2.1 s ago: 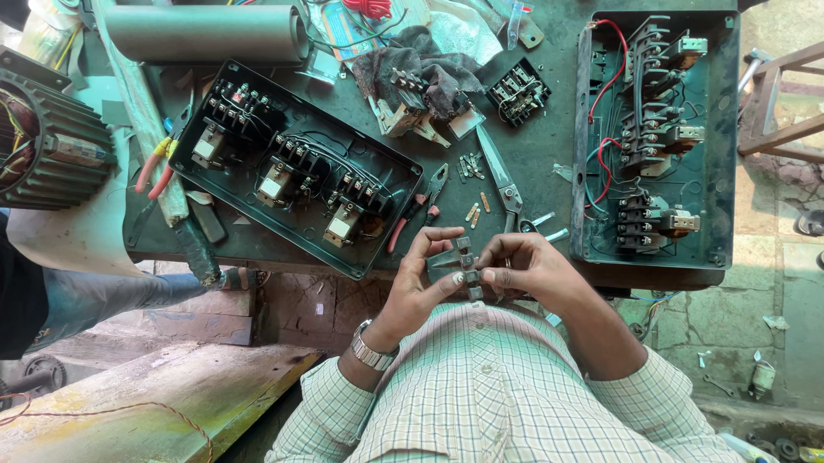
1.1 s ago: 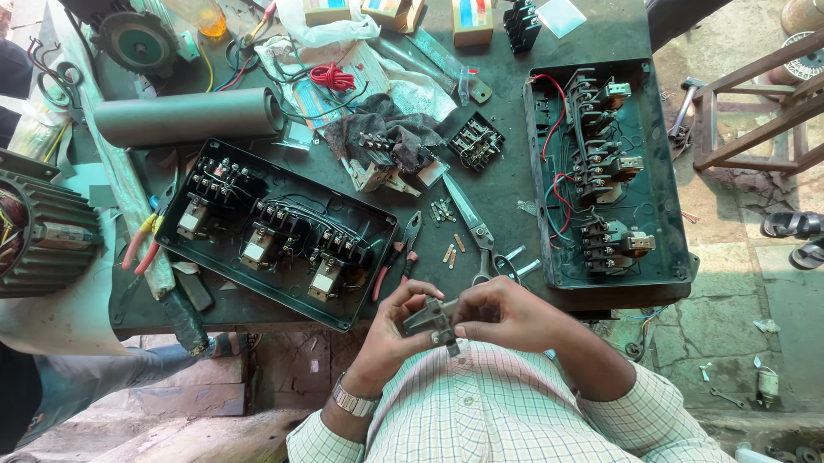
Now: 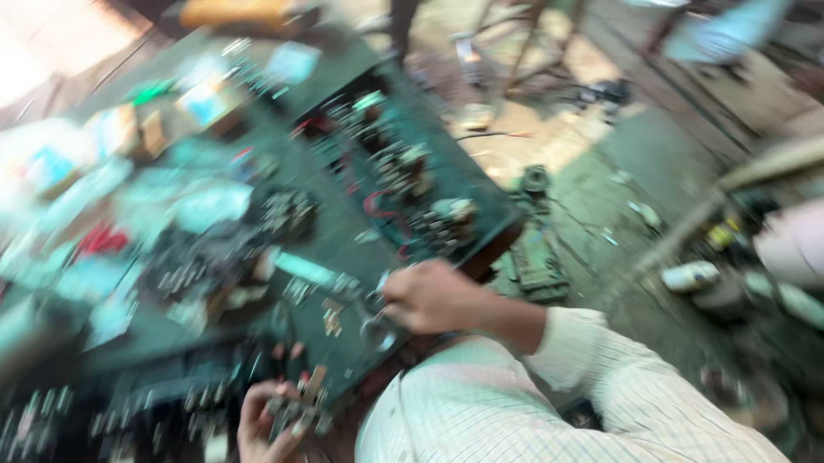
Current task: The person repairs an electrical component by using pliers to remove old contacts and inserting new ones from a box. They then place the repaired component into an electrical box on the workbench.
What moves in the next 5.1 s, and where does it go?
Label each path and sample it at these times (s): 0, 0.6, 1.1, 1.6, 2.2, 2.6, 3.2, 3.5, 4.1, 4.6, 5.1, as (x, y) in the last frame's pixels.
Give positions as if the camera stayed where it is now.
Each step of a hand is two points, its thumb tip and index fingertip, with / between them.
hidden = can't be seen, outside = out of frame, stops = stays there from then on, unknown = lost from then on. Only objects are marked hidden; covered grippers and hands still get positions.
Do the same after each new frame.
grey contact carrier with metal bracket: (296, 412) (305, 395) (293, 402) (308, 407) (323, 409) (332, 401) (336, 401) (340, 404) (345, 399) (349, 388) (323, 411)
small copper contact strip: hidden hidden hidden hidden (337, 403) (344, 406) (347, 408) (349, 409) (361, 397) (353, 399) (329, 423)
left hand: (307, 415)/(284, 379) (313, 384)/(288, 340) (271, 411)/(264, 376) (307, 424)/(280, 386) (322, 428)/(306, 376) (342, 413)/(318, 371) (345, 414)/(323, 374) (350, 417)/(328, 378) (347, 413)/(331, 365) (335, 397)/(329, 358) (313, 414)/(310, 384)
right hand: (391, 314)/(393, 302) (341, 321)/(333, 304) (368, 329)/(370, 311) (338, 308)/(329, 298) (363, 385)/(358, 385) (370, 396)/(360, 395) (379, 399)/(362, 398) (365, 407)/(366, 396) (371, 405)/(370, 394) (367, 379)/(384, 393) (340, 333)/(341, 314)

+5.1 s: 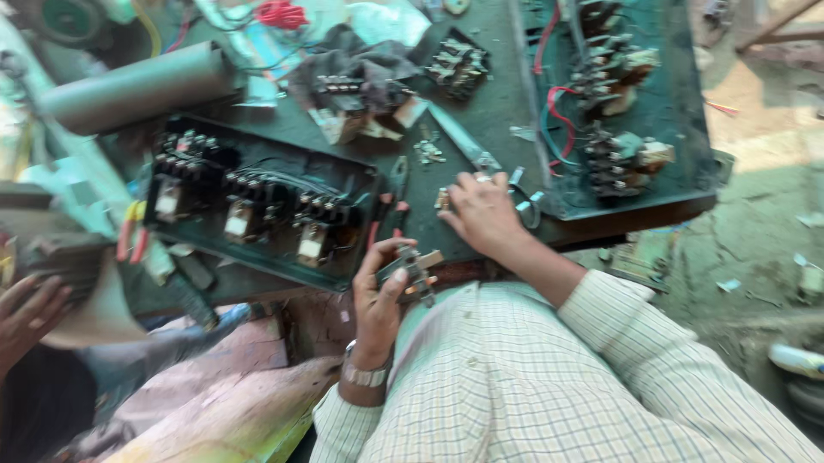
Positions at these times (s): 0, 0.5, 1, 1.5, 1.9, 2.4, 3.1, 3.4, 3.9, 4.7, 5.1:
grey contact carrier with metal bracket: (412, 271) (413, 278) (426, 273) (423, 270) (391, 263) (362, 284) (367, 307) (370, 308) (370, 299) (392, 284) (412, 277)
small copper contact strip: (421, 284) (420, 292) (433, 287) (429, 283) (396, 276) (362, 299) (366, 319) (369, 321) (369, 314) (396, 297) (416, 290)
small copper contact strip: (440, 198) (442, 200) (452, 252) (440, 261) (408, 255) (366, 278) (377, 302) (373, 305) (370, 298) (391, 281) (411, 275)
small copper contact strip: (445, 201) (445, 201) (445, 201) (445, 201) (445, 201) (445, 201) (445, 201) (445, 201) (445, 201) (450, 196) (441, 227)
left hand: (404, 268)/(410, 242) (404, 276)/(409, 252) (418, 269)/(427, 249) (415, 265)/(423, 245) (383, 258)/(395, 239) (359, 275)/(376, 262) (357, 290)/(375, 283) (360, 292)/(377, 285) (360, 281)/(379, 276) (374, 262)/(396, 258) (393, 257)/(412, 253)
right hand: (444, 214)/(454, 198) (441, 218)/(444, 205) (472, 257)/(467, 250) (461, 259)/(455, 253) (426, 259)/(421, 248) (385, 291)/(376, 280) (396, 309)/(395, 303) (398, 315)/(395, 310) (398, 287)/(400, 282) (444, 204)/(453, 189) (440, 219)/(447, 209)

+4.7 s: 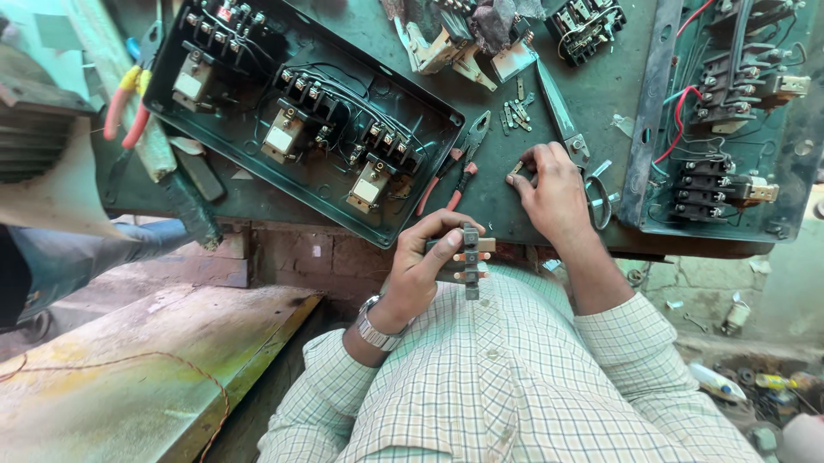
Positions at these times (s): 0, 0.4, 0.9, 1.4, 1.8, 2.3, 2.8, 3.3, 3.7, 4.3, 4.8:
grey contact carrier with metal bracket: (469, 260) (492, 258) (513, 259) (520, 260) (521, 275) (536, 269) (531, 279) (539, 268) (394, 211) (193, 302) (181, 286)
small copper contact strip: (470, 275) (491, 272) (508, 273) (513, 273) (513, 289) (526, 282) (523, 293) (533, 283) (402, 207) (209, 284) (203, 271)
small copper contact strip: (470, 257) (490, 255) (508, 254) (513, 254) (515, 270) (527, 263) (524, 274) (533, 263) (382, 197) (188, 279) (183, 267)
small copper contact strip: (515, 170) (512, 205) (511, 241) (519, 234) (529, 253) (527, 242) (523, 253) (530, 244) (357, 184) (170, 272) (167, 262)
left hand: (457, 231)/(476, 232) (477, 231)/(493, 230) (496, 232)/(506, 227) (504, 233)/(513, 226) (514, 245)/(523, 243) (505, 233)/(525, 230) (519, 247)/(530, 246) (521, 241)/(532, 233) (400, 233)/(343, 174) (226, 300)/(142, 301) (218, 290)/(143, 283)
right hand: (512, 178)/(527, 164) (522, 198)/(531, 189) (524, 241)/(529, 234) (536, 237)/(545, 233) (538, 266)/(551, 252) (540, 248)/(539, 252) (539, 261)/(549, 268) (550, 240)/(548, 263) (636, 176)/(622, 195) (477, 217)/(471, 200) (430, 228)/(434, 211)

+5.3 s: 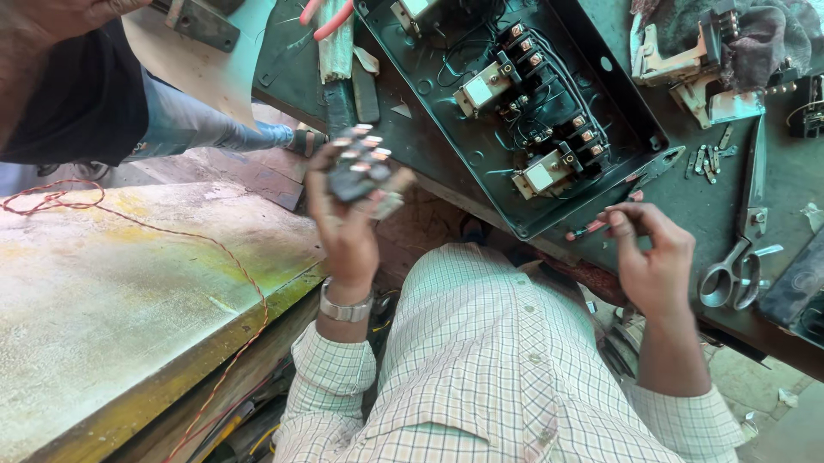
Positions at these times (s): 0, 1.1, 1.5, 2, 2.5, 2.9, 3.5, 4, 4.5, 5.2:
grey contact carrier with metal bracket: (362, 170) (694, 228) (699, 217) (712, 225) stops
black electrical box with three contactors: (515, 96) (515, 96) (511, 71) (510, 69) (507, 81) (518, 71) (519, 70) (524, 79) (525, 84) (527, 87)
left hand: (385, 188)/(344, 142) (462, 149)/(433, 126) (459, 137)/(446, 138) (460, 139)/(447, 138) (461, 167)/(417, 129) (470, 169)/(435, 131) (504, 40)/(505, 9) (523, 10)/outside outside outside
right hand: (611, 213)/(610, 206) (656, 248)/(690, 247) (668, 207)/(697, 199) (661, 137)/(678, 120) (615, 94)/(614, 80) (648, 98)/(645, 61) (654, 99)/(650, 58) (654, 106)/(649, 58) (650, 115)/(646, 72) (647, 116)/(645, 78)

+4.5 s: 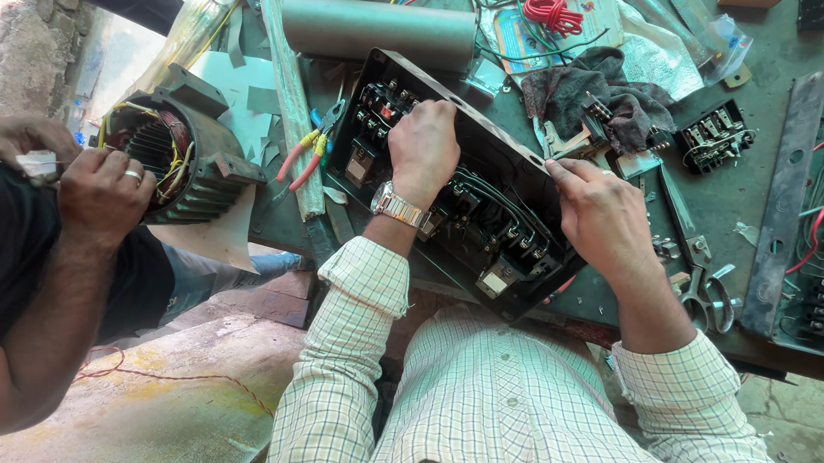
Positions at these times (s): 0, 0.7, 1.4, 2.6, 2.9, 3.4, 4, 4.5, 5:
black electrical box with three contactors: (461, 190) (463, 192) (463, 197) (459, 198) (463, 195) (478, 192) (769, 261) (784, 305) (503, 204)
left hand: (443, 130)/(445, 120) (425, 126)/(425, 123) (439, 141)/(441, 142) (434, 150)/(430, 142) (398, 185)/(395, 171) (451, 271)/(437, 264) (663, 315)/(650, 273) (674, 356)/(665, 259) (437, 267)/(401, 215)
right hand: (564, 192)/(548, 163) (562, 193)/(549, 167) (561, 203)/(546, 173) (556, 204)/(545, 177) (559, 198)/(547, 171) (561, 195)/(556, 167) (724, 305)/(739, 268) (739, 359)/(760, 326) (614, 264)/(625, 235)

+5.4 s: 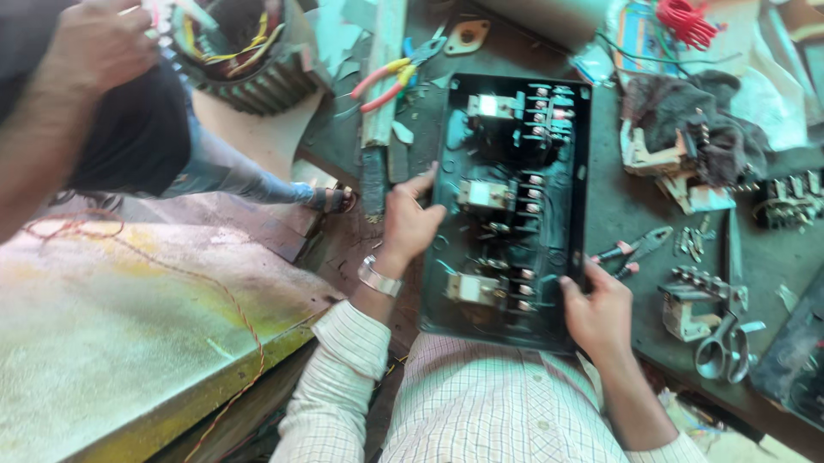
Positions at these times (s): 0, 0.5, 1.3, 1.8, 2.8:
black electrical box with three contactors: (509, 212) (470, 153) (467, 140) stops
dark grey rag: (695, 122) (695, 122) (690, 110) (677, 112) (687, 121)
grey contact carrier with metal bracket: (659, 152) (659, 152) (659, 152) (659, 152) (680, 179)
left hand: (438, 204)/(437, 160) (407, 138)/(419, 103) (477, 218)/(482, 209) (482, 245)/(486, 230) (504, 262)/(514, 243)
right hand: (564, 278)/(568, 255) (511, 221)/(526, 222) (653, 105)/(718, 59) (686, 95)/(705, 79) (687, 176)/(688, 177)

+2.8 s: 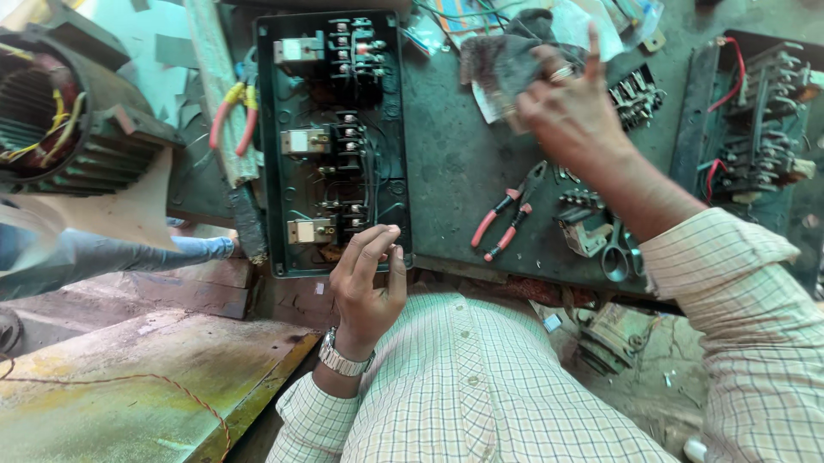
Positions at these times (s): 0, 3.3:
dark grey rag: (518, 58) (585, 319)
grey contact carrier with metal bracket: (528, 113) (545, 177)
left hand: (397, 247)/(395, 227) (561, 347)/(615, 309)
right hand: (532, 108)/(535, 109) (564, 349)/(610, 309)

